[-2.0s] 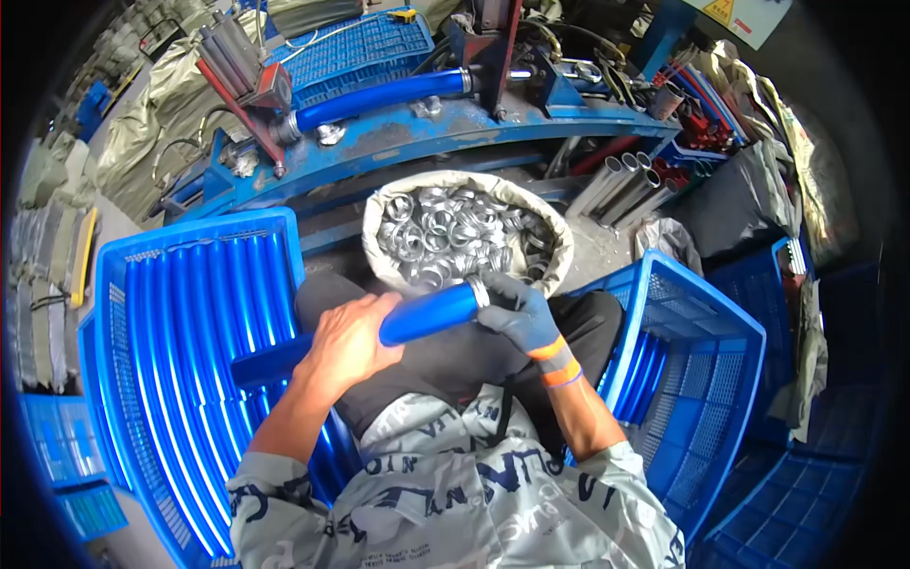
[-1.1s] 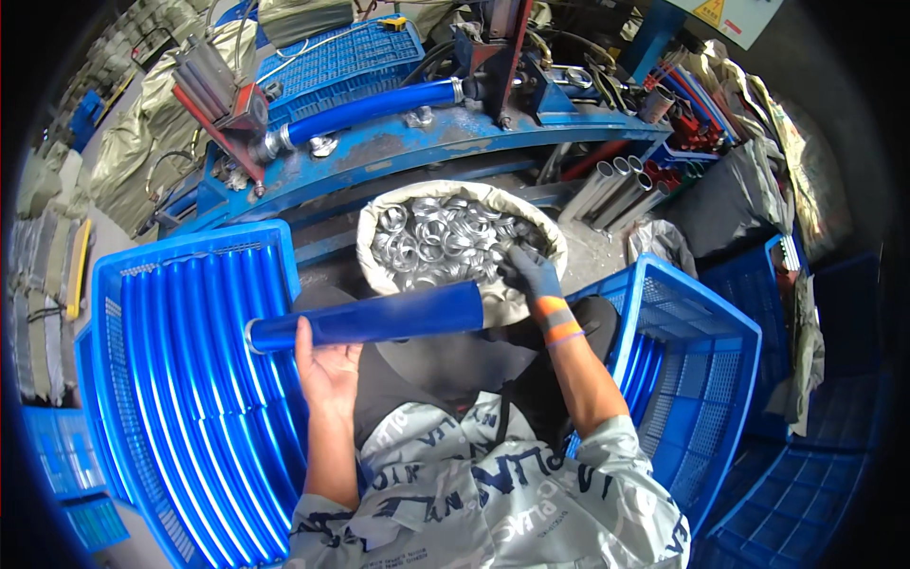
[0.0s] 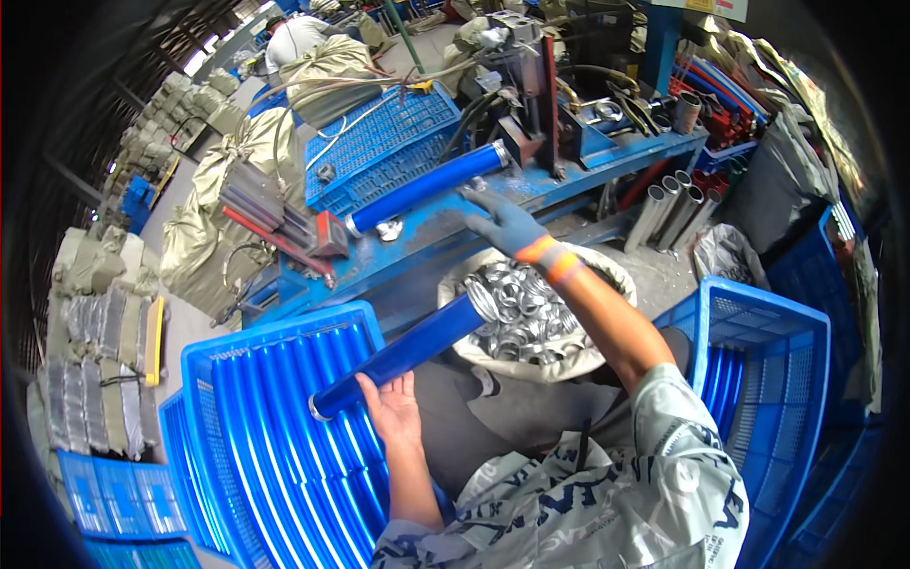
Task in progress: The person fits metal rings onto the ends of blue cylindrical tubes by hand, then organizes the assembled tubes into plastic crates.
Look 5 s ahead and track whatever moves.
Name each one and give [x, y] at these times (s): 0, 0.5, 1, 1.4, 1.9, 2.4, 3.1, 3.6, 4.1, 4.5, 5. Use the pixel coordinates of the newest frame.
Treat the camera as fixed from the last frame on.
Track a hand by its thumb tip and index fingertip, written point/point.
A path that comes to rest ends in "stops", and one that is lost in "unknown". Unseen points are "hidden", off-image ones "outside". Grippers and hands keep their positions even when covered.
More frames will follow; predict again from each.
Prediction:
blue metal tube: [427, 185] [398, 177] [793, 284] [728, 461] [687, 474] [671, 484] hidden hidden hidden hidden hidden
blue metal tube: [401, 356] [401, 345] [420, 188] stops
blue metal tube: hidden hidden hidden hidden hidden hidden hidden [337, 485] [410, 411] stops
silver metal ring: [316, 408] [309, 392] [339, 228] stops
silver metal ring: [481, 302] [473, 284] [499, 148] [483, 160] stops
silver metal ring: hidden hidden hidden hidden hidden hidden hidden hidden [527, 350] [512, 364] [512, 372]
left hand: [357, 379]/[378, 361] [369, 363]/[380, 350] [405, 182]/[409, 191] [418, 191]/[418, 205] [329, 370]/[314, 371] [384, 499]/[356, 500] [383, 518]/[354, 511] [360, 474]/[326, 460] [430, 423]/[424, 379] [427, 428]/[424, 385] [434, 424]/[432, 382]
right hand: [474, 223]/[472, 195] [455, 170]/[445, 143] [771, 347]/[787, 331] [711, 502]/[720, 498] [680, 509]/[685, 508] [650, 514]/[675, 505] [639, 309]/[637, 281] [530, 355]/[531, 343] [545, 362]/[532, 351] [515, 400]/[511, 337] [514, 407]/[508, 348]

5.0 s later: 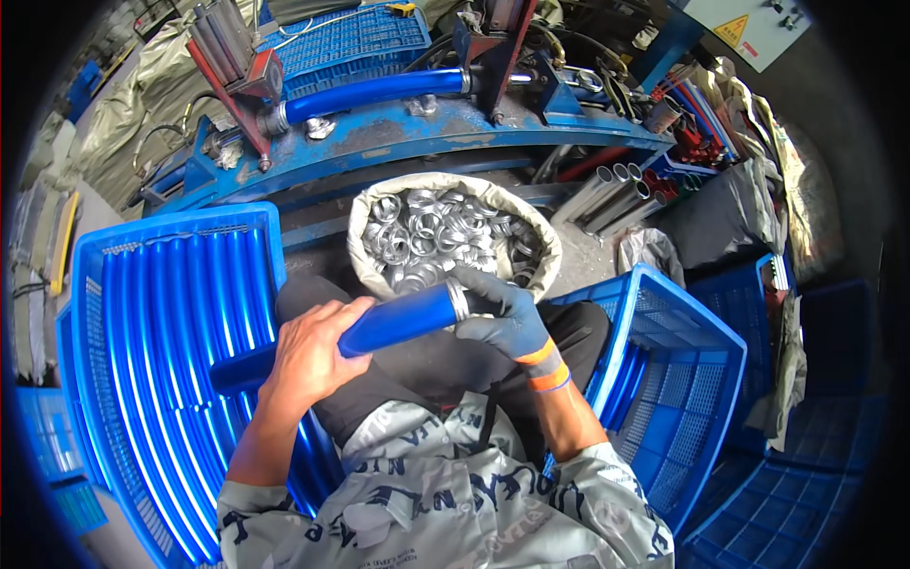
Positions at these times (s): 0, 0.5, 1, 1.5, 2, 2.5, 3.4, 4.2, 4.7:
blue metal tube: [374, 90] [374, 90] [374, 90] [374, 90] [374, 90] [374, 90] [346, 52] [734, 367] [588, 444]
blue metal tube: [341, 339] [282, 308] [325, 317] [336, 309] [329, 308] [337, 296] [293, 208] [361, 88] [366, 78]
silver metal ring: [280, 115] [280, 115] [280, 115] [280, 115] [280, 115] [280, 115] [246, 74] [536, 340] [603, 406]
silver metal ring: [458, 300] [152, 221] [191, 315] [207, 336] [194, 337] [198, 320] [173, 238] [279, 95] hidden
silver metal ring: hidden hidden hidden [472, 282] [466, 283] [461, 276] [406, 176] [451, 77] hidden
left hand: [366, 349]/[369, 300] [256, 290]/[258, 266] [260, 311]/[286, 298] [277, 318]/[296, 301] [262, 322]/[281, 300] [273, 308]/[289, 290] [249, 231]/[266, 226] [340, 79]/[341, 102] [572, 514]/[578, 501]
right hand: [457, 338]/[456, 274] [477, 271]/[483, 253] [476, 280]/[472, 276] [478, 292]/[474, 281] [466, 308]/[474, 249] [464, 288]/[459, 252] [414, 56]/[411, 29] [695, 391]/[709, 385] [575, 478]/[586, 478]

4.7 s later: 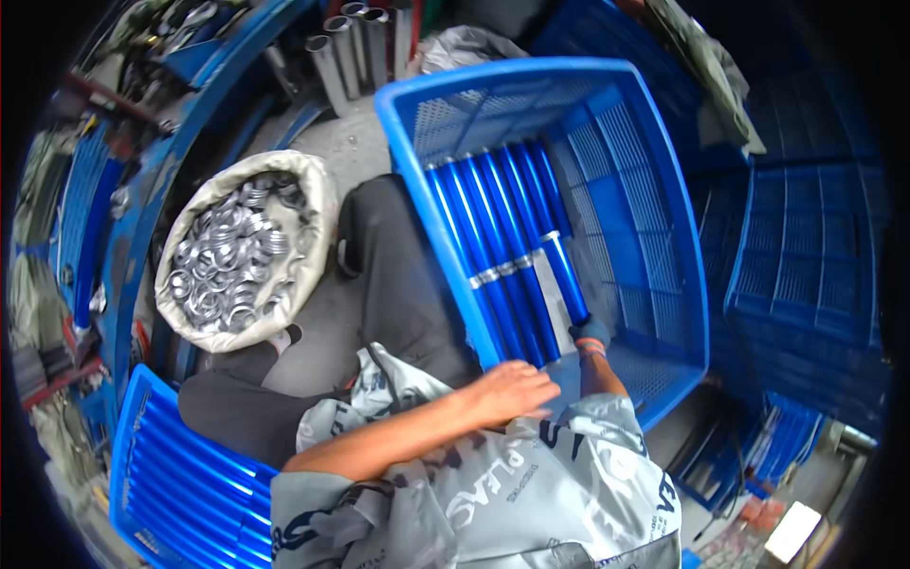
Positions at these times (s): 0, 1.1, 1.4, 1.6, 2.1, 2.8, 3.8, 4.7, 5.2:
blue metal tube: [567, 282] [563, 314] hidden hidden hidden hidden hidden hidden hidden
blue metal tube: hidden hidden hidden hidden [307, 534] [185, 457] [177, 484] [175, 476] [177, 460]
silver metal ring: hidden hidden hidden hidden hidden [211, 338] [148, 435] [131, 533] [153, 537]
silver metal ring: hidden hidden hidden hidden hidden hidden [230, 405] [223, 318] [194, 387]
left hand: [548, 414]/[544, 398] [547, 399]/[542, 393] [509, 364]/[505, 346] [269, 464]/[249, 465] [330, 527]/[313, 521] [224, 450]/[186, 422] [213, 482]/[180, 447] [167, 490]/[164, 460] [174, 481]/[170, 450]
right hand: [575, 325]/[587, 317] [540, 165]/[540, 153] [306, 228]/[300, 212] [313, 250]/[287, 225] [312, 232]/[305, 220] [257, 269]/[256, 276] [233, 396]/[199, 331] [252, 300]/[246, 310] [240, 394]/[201, 318]

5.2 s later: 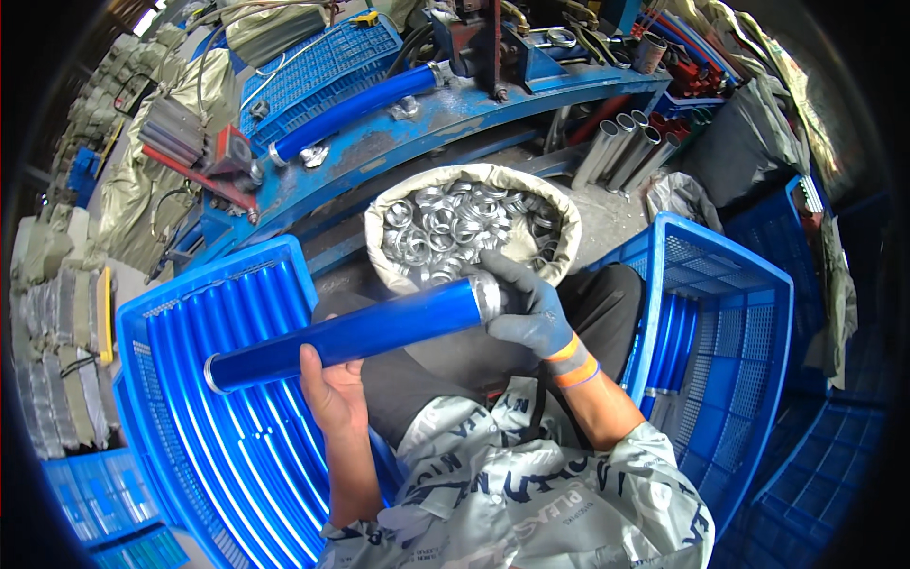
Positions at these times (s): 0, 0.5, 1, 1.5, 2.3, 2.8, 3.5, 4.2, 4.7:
blue metal tube: [353, 108] [353, 108] [353, 108] [353, 108] [293, 96] [688, 135] [750, 261] [668, 435] [659, 429]
blue metal tube: [353, 337] [334, 327] [286, 305] [297, 307] [282, 285] [341, 112] [365, 112] stops
silver metal ring: [276, 154] [276, 154] [276, 154] [276, 154] [195, 118] outside [793, 135] [676, 387] [669, 385]
silver metal ring: [435, 74] [435, 74] [435, 74] [435, 74] [529, 165] [613, 272] [672, 369] [663, 490] hidden
silver metal ring: [213, 374] [220, 369] [200, 369] [200, 367] [195, 348] [256, 159] [277, 160] stops
silver metal ring: [485, 297] [442, 280] [363, 233] [382, 242] [360, 215] [431, 74] [444, 77] stops
left hand: [302, 350]/[318, 322] [295, 342]/[310, 317] [245, 331]/[264, 306] [260, 329]/[277, 304] [266, 304]/[275, 290] [338, 102]/[345, 114] [426, 169]/[424, 167] [648, 475]/[646, 466] [655, 462]/[656, 457]
right hand: [491, 330]/[484, 253] [461, 309]/[444, 251] [359, 254]/[331, 192] [380, 271]/[365, 213] [346, 95]/[338, 61] [633, 218]/[649, 186] [712, 317]/[729, 297] [669, 463]/[674, 461] [647, 454]/[667, 448]

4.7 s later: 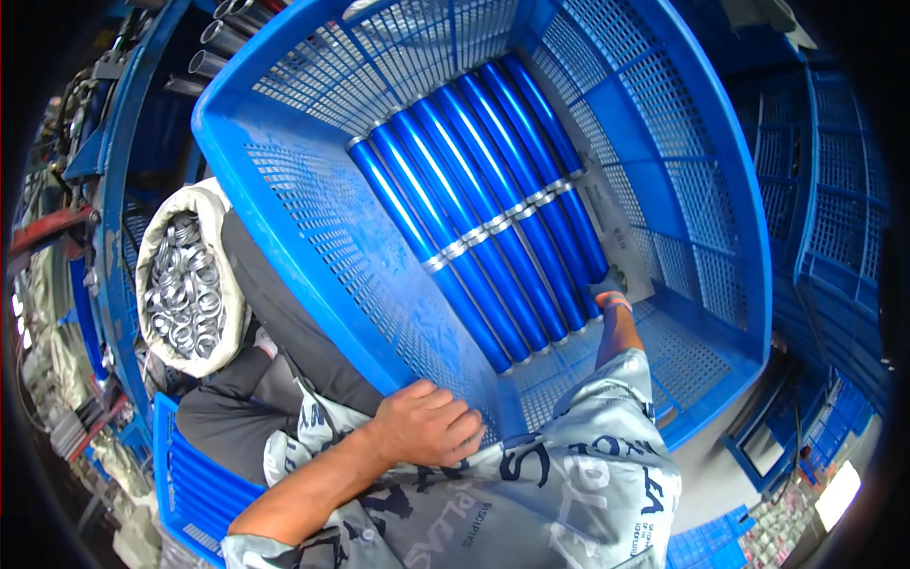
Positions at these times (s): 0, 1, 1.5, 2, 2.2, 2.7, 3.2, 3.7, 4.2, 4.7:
blue metal tube: [587, 245] [567, 248] [564, 253] hidden hidden hidden hidden hidden hidden hidden
blue metal tube: hidden hidden hidden hidden hidden [307, 510] [243, 526] [160, 511] [161, 503] [161, 496]
silver metal ring: [560, 186] [537, 189] [535, 194] hidden hidden hidden hidden hidden hidden hidden
left hand: [476, 426]/[465, 423] [456, 424]/[451, 420] [456, 427]/[446, 425] [462, 417]/[451, 404] [265, 441]/[253, 431] [309, 506]/[308, 508] [253, 527]/[246, 514] [171, 521]/[148, 504] [176, 519]/[151, 497] [171, 502]/[148, 488]
right hand: [590, 288]/[613, 263] [579, 285]/[594, 270] [568, 271]/[587, 257] [147, 251]/[138, 234] [188, 318]/[162, 292] [199, 303]/[191, 289] [156, 347]/[165, 343] [146, 451]/[120, 418] [136, 448]/[116, 416] [123, 401]/[111, 370]

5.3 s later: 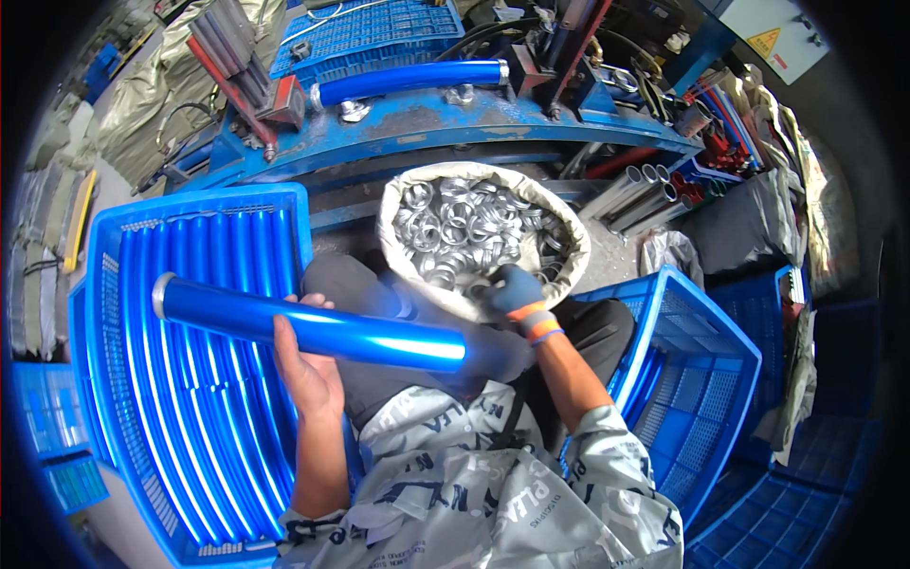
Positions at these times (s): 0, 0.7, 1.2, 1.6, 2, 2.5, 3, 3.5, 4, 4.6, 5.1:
blue metal tube: [409, 77] [409, 77] [409, 77] [409, 77] [408, 65] outside [692, 166] [468, 210] [447, 311] [393, 366] [442, 330]
blue metal tube: [313, 329] [378, 301] [366, 306] [359, 259] [304, 214] [403, 110] [421, 71] [412, 68] stops
silver metal ring: [316, 95] [316, 95] [316, 95] [316, 95] [314, 84] [496, 35] [744, 74] [428, 141] [437, 272] [332, 281] [439, 314]
silver metal ring: [503, 71] [503, 71] [503, 71] [503, 71] [501, 64] [547, 152] [594, 281] hidden hidden hidden hidden
silver metal ring: [162, 296] [230, 316] [207, 321] [230, 286] [186, 269] [271, 123] [321, 85] stops
silver metal ring: hidden [518, 290] [499, 291] [484, 233] [415, 158] [528, 97] [515, 63] stops
left hand: [280, 317]/[301, 294] [319, 303]/[342, 282] [328, 306]/[341, 282] [295, 269]/[328, 245] [259, 237]/[287, 219] [382, 108]/[389, 109] [419, 60]/[416, 78] [426, 113]/[465, 82] [469, 438]/[401, 181] [263, 424]/[238, 268] [458, 417]/[420, 296]
right hand: [485, 290]/[495, 286] [533, 312]/[524, 267] [499, 319]/[503, 267] [524, 209]/[532, 168] [444, 59]/[446, 35] [560, 21]/outside [636, 198]/[642, 183] [475, 294]/[491, 243] [454, 403]/[461, 336] [414, 434]/[437, 373] [429, 377]/[484, 273]

